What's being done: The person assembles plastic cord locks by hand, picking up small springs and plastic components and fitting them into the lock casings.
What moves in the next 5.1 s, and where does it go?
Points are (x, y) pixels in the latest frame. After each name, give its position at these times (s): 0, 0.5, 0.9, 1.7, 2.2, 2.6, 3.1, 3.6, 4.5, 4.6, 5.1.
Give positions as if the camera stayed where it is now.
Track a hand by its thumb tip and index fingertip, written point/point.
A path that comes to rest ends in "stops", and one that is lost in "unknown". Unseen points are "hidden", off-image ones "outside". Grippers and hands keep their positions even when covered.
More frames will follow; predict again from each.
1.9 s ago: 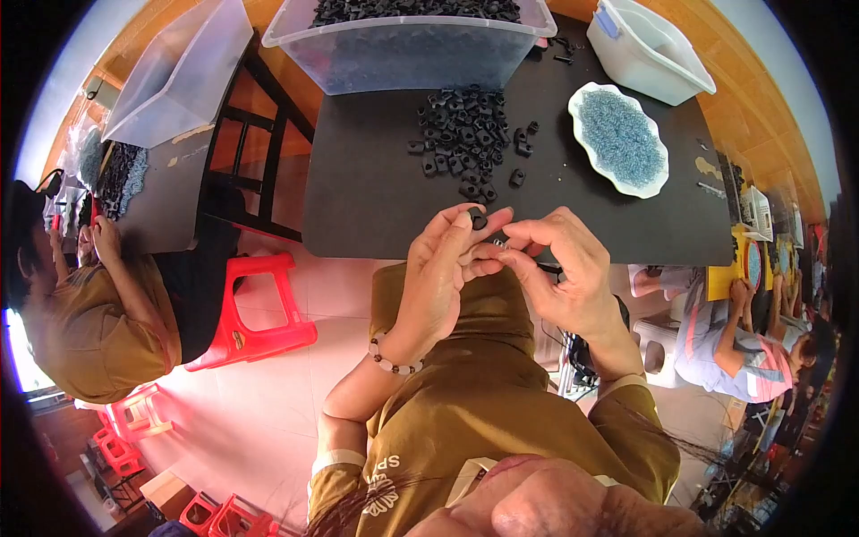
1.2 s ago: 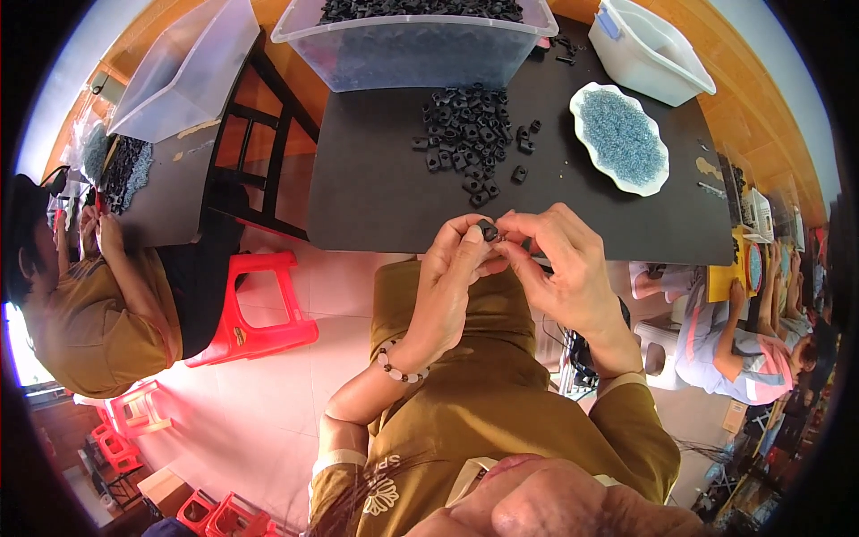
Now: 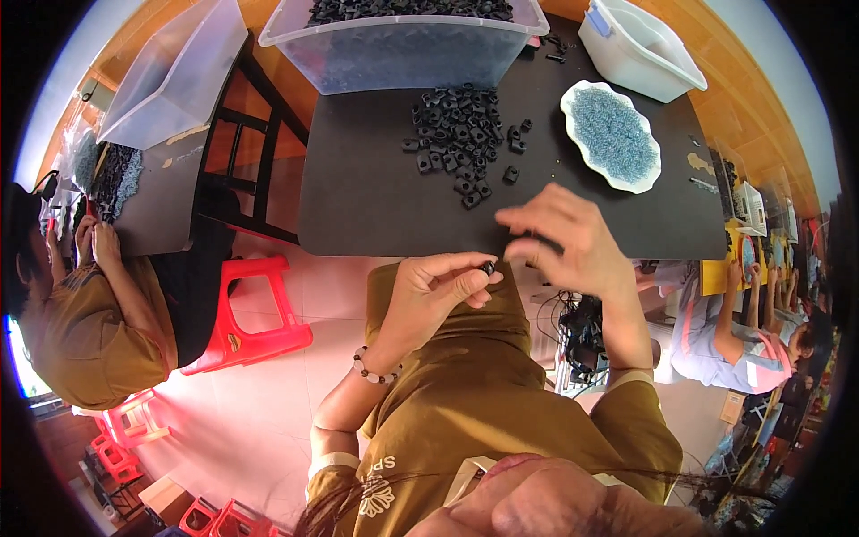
black cord lock plunger: (487, 268) (466, 247) (463, 246) (461, 242) (475, 254) (484, 267) (491, 270) (497, 271) (494, 265) (498, 266) (503, 266)
small metal spring: (490, 267) (468, 246) (466, 244) (464, 240) (481, 254) hidden hidden hidden hidden hidden hidden
black cord lock casing: hidden hidden hidden (481, 166) (493, 254) (496, 267) (498, 268) (503, 270) (509, 265) (512, 266) (524, 268)
left hand: (484, 278)/(491, 260) (456, 250)/(472, 240) (455, 249)/(469, 239) (458, 247)/(465, 232) (479, 265)/(473, 237) (479, 273)/(486, 250) (473, 275)/(489, 256) (475, 276)/(497, 255) (499, 274)/(497, 252) (503, 277)/(502, 255) (507, 275)/(505, 251)
right hand: (513, 254)/(506, 224) (488, 171)/(495, 164) (483, 174)/(497, 171) (489, 173)/(492, 166) (502, 258)/(499, 245) (499, 270)/(503, 263) (495, 274)/(505, 273) (504, 270)/(517, 272) (512, 276)/(514, 259) (517, 274)/(519, 259) (533, 260)/(525, 261)

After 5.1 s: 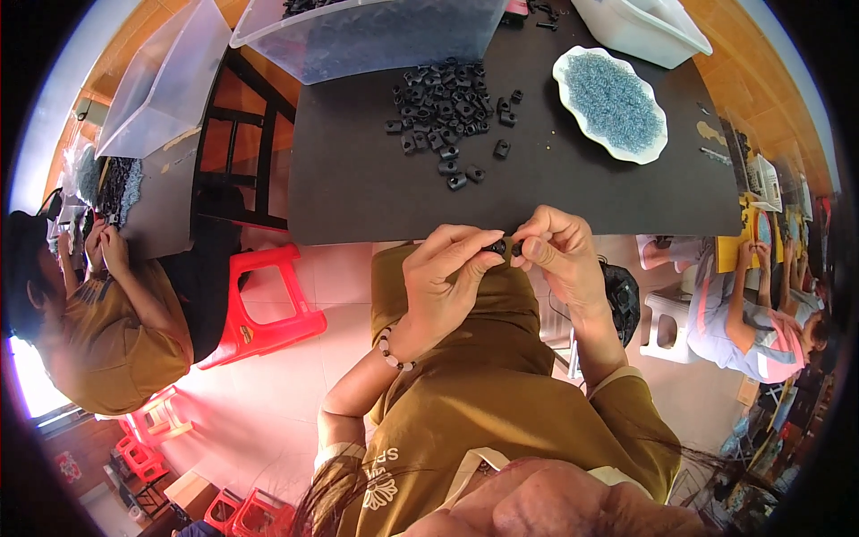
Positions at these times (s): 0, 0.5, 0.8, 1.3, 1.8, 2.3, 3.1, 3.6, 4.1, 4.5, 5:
black cord lock plunger: (495, 247) (499, 254) (504, 264) (497, 261) (490, 258) (484, 254) (489, 262) (483, 247) (439, 222) (432, 221) (436, 234)
black cord lock casing: (517, 248) (513, 254) (511, 263) (505, 259) (500, 254) (494, 250) (495, 261) (491, 246) (492, 174) (482, 158) (482, 158)
left hand: (500, 256)/(496, 231) (502, 262)/(500, 237) (484, 268)/(504, 250) (481, 267)/(499, 244) (473, 273)/(490, 249) (484, 263)/(484, 237) (478, 266)/(487, 251) (478, 252)/(480, 231) (430, 228)/(441, 210) (435, 233)/(434, 205) (436, 247)/(442, 218)
right hand: (526, 239)/(519, 241) (517, 244)/(523, 254) (510, 258)/(522, 265) (503, 253)/(520, 264) (496, 253)/(513, 264) (505, 235)/(500, 245) (497, 252)/(512, 265) (499, 236)/(507, 247) (501, 181)/(503, 163) (505, 136)/(503, 124) (490, 132)/(494, 122)

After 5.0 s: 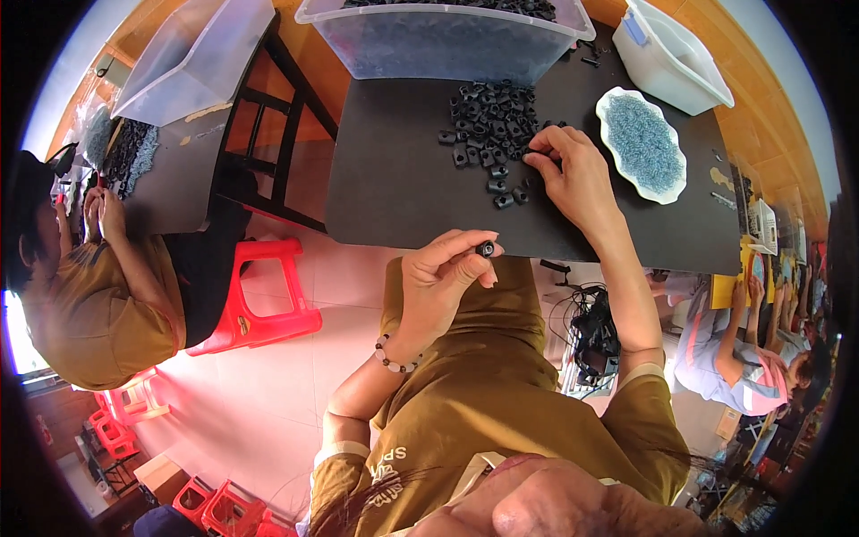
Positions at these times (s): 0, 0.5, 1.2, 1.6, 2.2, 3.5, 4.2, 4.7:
black cord lock plunger: (485, 248) (485, 254) (511, 259) (515, 264) (514, 258) (530, 275) (528, 277) (528, 286)
small metal spring: (487, 248) (485, 252) (513, 259) (521, 263) (518, 258) hidden hidden hidden
black cord lock casing: hidden (541, 149) (540, 242) (536, 259) (553, 241) (545, 276) (543, 277) (536, 285)
left hand: (484, 261)/(491, 234) (466, 259)/(494, 244) (509, 271)/(518, 248) (519, 280)/(521, 250) (518, 272)/(517, 246) (532, 285)/(538, 259) (531, 288)/(536, 262) (514, 292)/(532, 271)
right hand: (535, 157)/(540, 148) (540, 155)/(544, 143) (549, 243)/(544, 233) (548, 254)/(533, 248) (564, 238)/(551, 225) (553, 279)/(551, 270) (548, 283)/(552, 274) (536, 288)/(543, 284)

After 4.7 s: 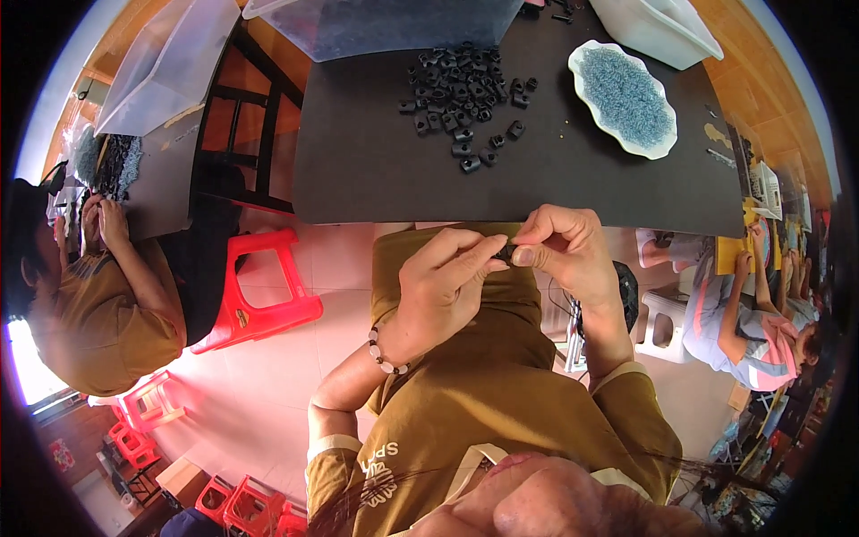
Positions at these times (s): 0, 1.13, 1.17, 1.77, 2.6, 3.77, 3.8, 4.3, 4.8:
black cord lock plunger: (502, 252) (490, 221) (489, 222) (494, 222) (494, 228) (489, 221) (489, 221) (500, 243) (496, 253)
black cord lock casing: (511, 251) (505, 220) (506, 220) (512, 221) (508, 227) (505, 220) (505, 220) (514, 238) (505, 250)
left hand: (490, 261)/(503, 236) (496, 232)/(493, 207) (495, 233)/(494, 209) (498, 235)/(498, 207) (499, 240)/(498, 211) (495, 233)/(496, 206) (495, 232)/(495, 205) (497, 254)/(504, 224) (490, 263)/(498, 239)
right hand: (511, 255)/(519, 250) (509, 230)/(511, 213) (510, 231)/(511, 213) (524, 220)/(518, 213) (521, 222)/(520, 226) (533, 214)/(510, 214) (537, 212)/(507, 211) (540, 223)/(487, 235) (522, 227)/(478, 238)

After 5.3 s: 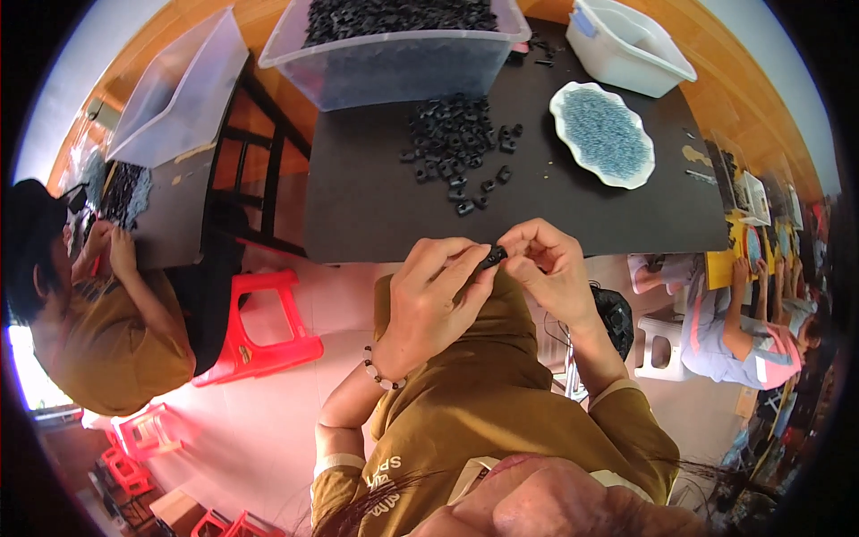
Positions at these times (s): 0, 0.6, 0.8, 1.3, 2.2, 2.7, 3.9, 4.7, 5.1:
black cord lock plunger: (505, 175) (505, 175) (505, 175) (504, 186) (484, 241) (489, 240) (502, 239) (478, 250) (469, 249)
small metal spring: hidden hidden hidden hidden hidden hidden (543, 200) (481, 251) (474, 250)
left hand: (483, 271)/(487, 247) (465, 237)/(468, 230) (465, 240)/(465, 238) (469, 234)/(468, 222) (475, 242)/(485, 229) (483, 248)/(488, 232) (499, 246)/(504, 228) (477, 259)/(483, 239) (472, 259)/(475, 239)
right hand: (508, 258)/(503, 246) (625, 37)/(628, 35) (533, 150)/(528, 132) (514, 197)/(516, 180) (591, 170)/(599, 151) (585, 172)/(588, 161) (549, 190)/(545, 156) (501, 259)/(481, 232) (509, 182)/(500, 167)

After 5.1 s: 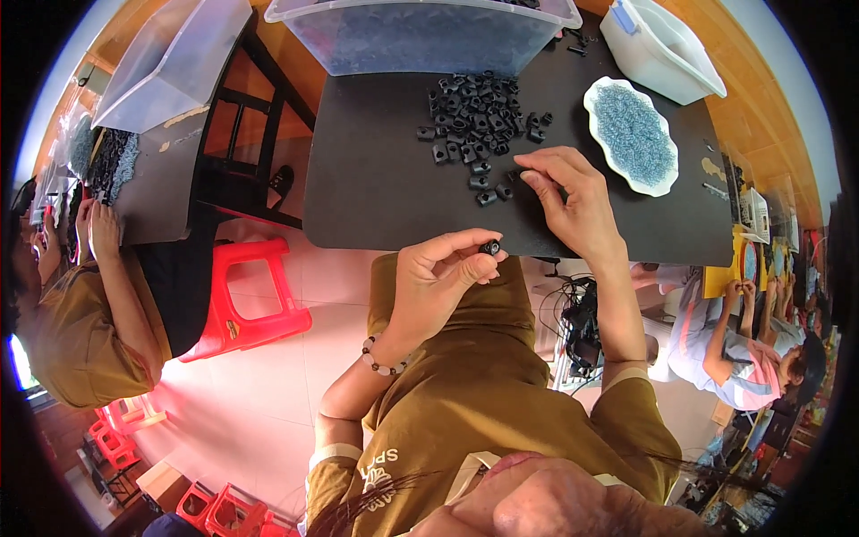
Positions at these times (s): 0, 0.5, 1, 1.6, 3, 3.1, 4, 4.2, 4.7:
black cord lock casing: (515, 176) (519, 210) (522, 252) (521, 274) (508, 275) (507, 270) (529, 249) (532, 260) (527, 260)
black cord lock plunger: (490, 247) (483, 245) (499, 255) (508, 274) (501, 276) (500, 271) (510, 255) stops
small metal spring: (494, 247) (487, 245) (504, 255) hidden hidden hidden (514, 255) (518, 258) hidden
left hand: (492, 258)/(495, 234) (485, 255)/(487, 231) (503, 267)/(502, 238) (504, 283)/(511, 256) (481, 279)/(499, 258) (487, 279)/(499, 256) (511, 266)/(514, 241) stops
right hand: (535, 174)/(526, 157) (532, 181)/(520, 168) (533, 260)/(528, 241) (524, 278)/(528, 270) (504, 274)/(516, 278) (506, 269)/(515, 272) (536, 257)/(535, 242) (541, 257)/(535, 253) (532, 258)/(529, 251)

